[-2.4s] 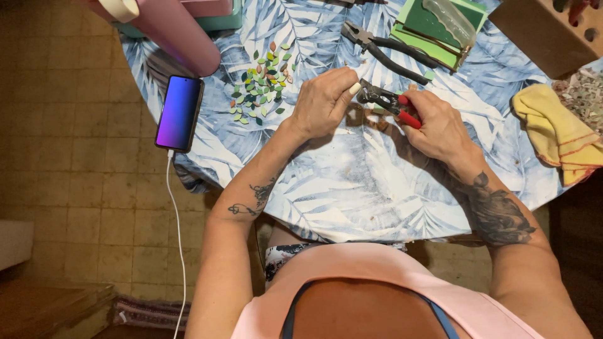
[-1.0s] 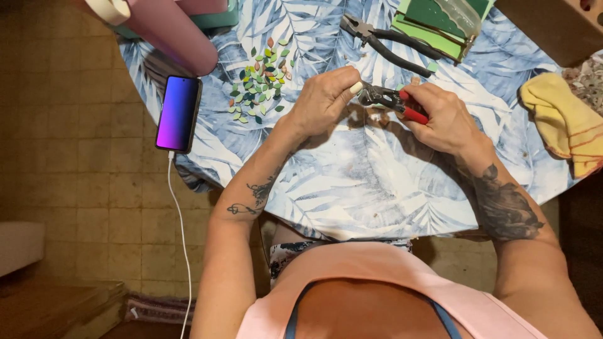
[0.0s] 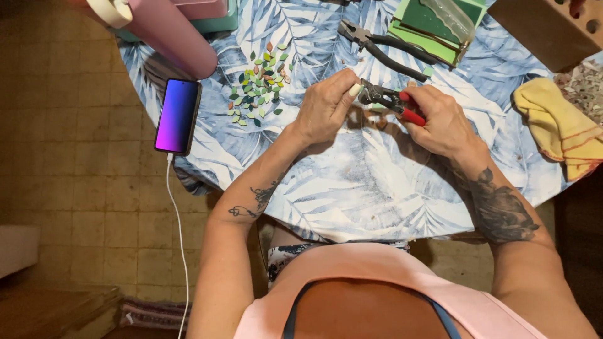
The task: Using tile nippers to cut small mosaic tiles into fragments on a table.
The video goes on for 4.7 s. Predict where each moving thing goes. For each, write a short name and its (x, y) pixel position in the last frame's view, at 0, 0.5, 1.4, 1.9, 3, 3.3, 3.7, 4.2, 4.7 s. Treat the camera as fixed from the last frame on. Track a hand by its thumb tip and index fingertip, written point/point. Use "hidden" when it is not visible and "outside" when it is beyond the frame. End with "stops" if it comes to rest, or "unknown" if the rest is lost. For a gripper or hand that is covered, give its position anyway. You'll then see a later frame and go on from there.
red-handled tile nippers: (389, 99) (389, 100) (391, 101) (390, 102) (389, 101) (391, 102) (390, 103) (391, 105) (421, 89)
left hand: (356, 86)/(356, 95) (356, 87)/(355, 98) (354, 86)/(356, 99) (357, 88)/(354, 99) (356, 88)/(354, 99) (357, 90)/(355, 100) (360, 91)/(356, 101) (359, 92)/(354, 102) (363, 88)/(368, 102)
right hand: (407, 124)/(402, 93) (406, 122)/(402, 94) (408, 118)/(403, 97) (407, 121)/(403, 91) (405, 120)/(403, 91) (407, 122)/(404, 95) (406, 123)/(402, 94) (409, 122)/(405, 104) (399, 113)/(394, 95)

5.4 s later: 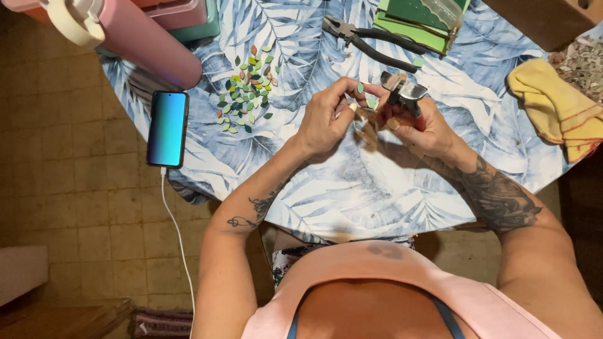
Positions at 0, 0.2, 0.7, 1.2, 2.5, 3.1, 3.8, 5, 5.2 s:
red-handled tile nippers: (407, 100) (407, 100) (402, 103) (388, 94) (382, 102) (382, 101) stops
small green leaf-shaped tile: (360, 88) (361, 88) (362, 92) hidden (347, 92) (346, 94) (346, 93) stops
left hand: (351, 110)/(360, 102) (351, 111)/(361, 101) (359, 91)/(365, 105) (337, 80)/(337, 102) (340, 85)/(336, 103) (338, 88)/(339, 100) (340, 88)/(339, 100) (334, 86)/(337, 98) (335, 86)/(338, 97)
right hand: (387, 126)/(376, 116) (385, 127)/(377, 117) (380, 130)/(375, 114) (405, 111)/(395, 91) (402, 123)/(389, 97) (403, 120)/(395, 101) (397, 120)/(390, 90) stops

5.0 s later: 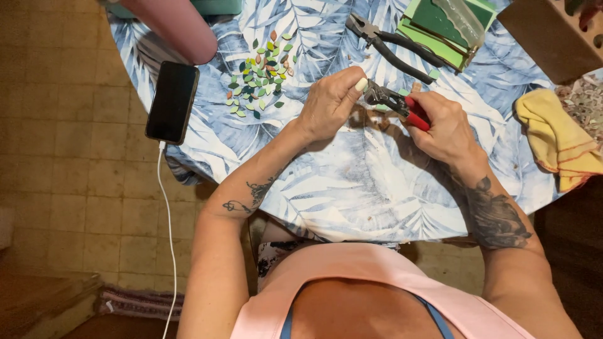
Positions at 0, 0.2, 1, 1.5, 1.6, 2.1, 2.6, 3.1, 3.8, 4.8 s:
red-handled tile nippers: (396, 103) (396, 101) (418, 84) (419, 83) (418, 82) (428, 76) (426, 79) (442, 71) (453, 67) (404, 75)
small green leaf-shaped tile: (366, 88) (366, 87) (372, 89) (372, 90) (372, 88) (321, 104) (279, 117) (243, 128) stops
light green square tile: (380, 107) (380, 107) (380, 107) (380, 107) (380, 107) (380, 107) (380, 107) (380, 107) hidden (355, 61)
left hand: (359, 81)/(359, 94) (360, 82)/(360, 93) (367, 84)/(369, 102) (356, 78)/(375, 99) (365, 80)/(375, 97) (289, 99)/(298, 109) (243, 119)/(231, 128) (343, 169)/(329, 124) (384, 102)/(382, 106) (348, 60)/(356, 48)
right hand: (411, 126)/(407, 99) (412, 126)/(409, 97) (418, 110)/(421, 87) (417, 108)/(422, 87) (418, 108)/(421, 86) (424, 99)/(425, 90) (423, 100)/(425, 88) (437, 94)/(433, 85) (442, 82)/(438, 76) (414, 97)/(414, 81)

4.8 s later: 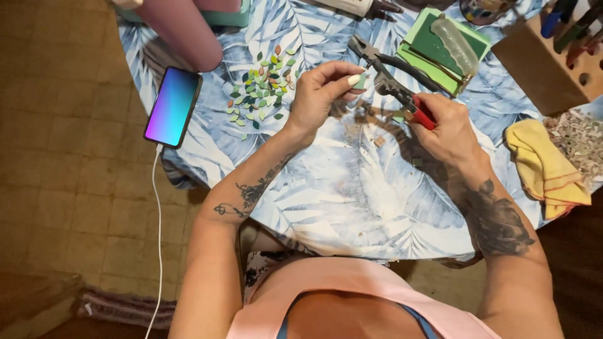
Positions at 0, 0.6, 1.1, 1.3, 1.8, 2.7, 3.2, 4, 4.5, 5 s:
red-handled tile nippers: (403, 97) (398, 105) (397, 106) (397, 107) (396, 108) (394, 110) stops
light green square tile: (358, 81) (367, 87) (368, 90) (369, 91) (369, 93) (368, 96) (364, 101) (367, 100) (365, 99) (365, 106)
left hand: (351, 80)/(360, 70) (359, 89)/(368, 75) (361, 89)/(369, 80) (361, 86)/(370, 81) (364, 94)/(360, 104) (364, 94)/(363, 106) (362, 100)/(358, 109) (364, 98)/(364, 105) (362, 97)/(361, 106) (362, 102)/(360, 109)
right hand: (412, 119)/(413, 104) (409, 123)/(409, 106) (407, 129)/(409, 102) (410, 130)/(409, 105) (409, 131)/(408, 103) (409, 130)/(412, 113) (405, 134)/(403, 106) (409, 136)/(406, 109) stops

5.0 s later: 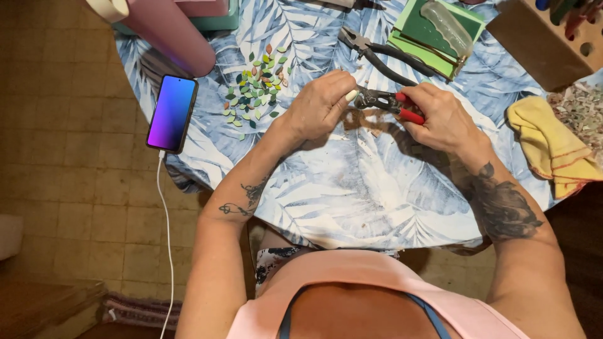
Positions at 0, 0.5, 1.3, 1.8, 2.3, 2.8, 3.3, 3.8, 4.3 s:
red-handled tile nippers: (387, 103) (390, 100) (390, 99) (391, 100) (392, 100) (397, 91) (384, 106) (381, 110) (382, 111)
right hand: (407, 123)/(402, 94) (408, 121)/(404, 93) (408, 120)/(403, 91) (410, 120)/(403, 94) (410, 122)/(406, 102) (412, 115)/(409, 90) (399, 122)/(395, 102) (397, 126)/(392, 102) (402, 127)/(395, 106)

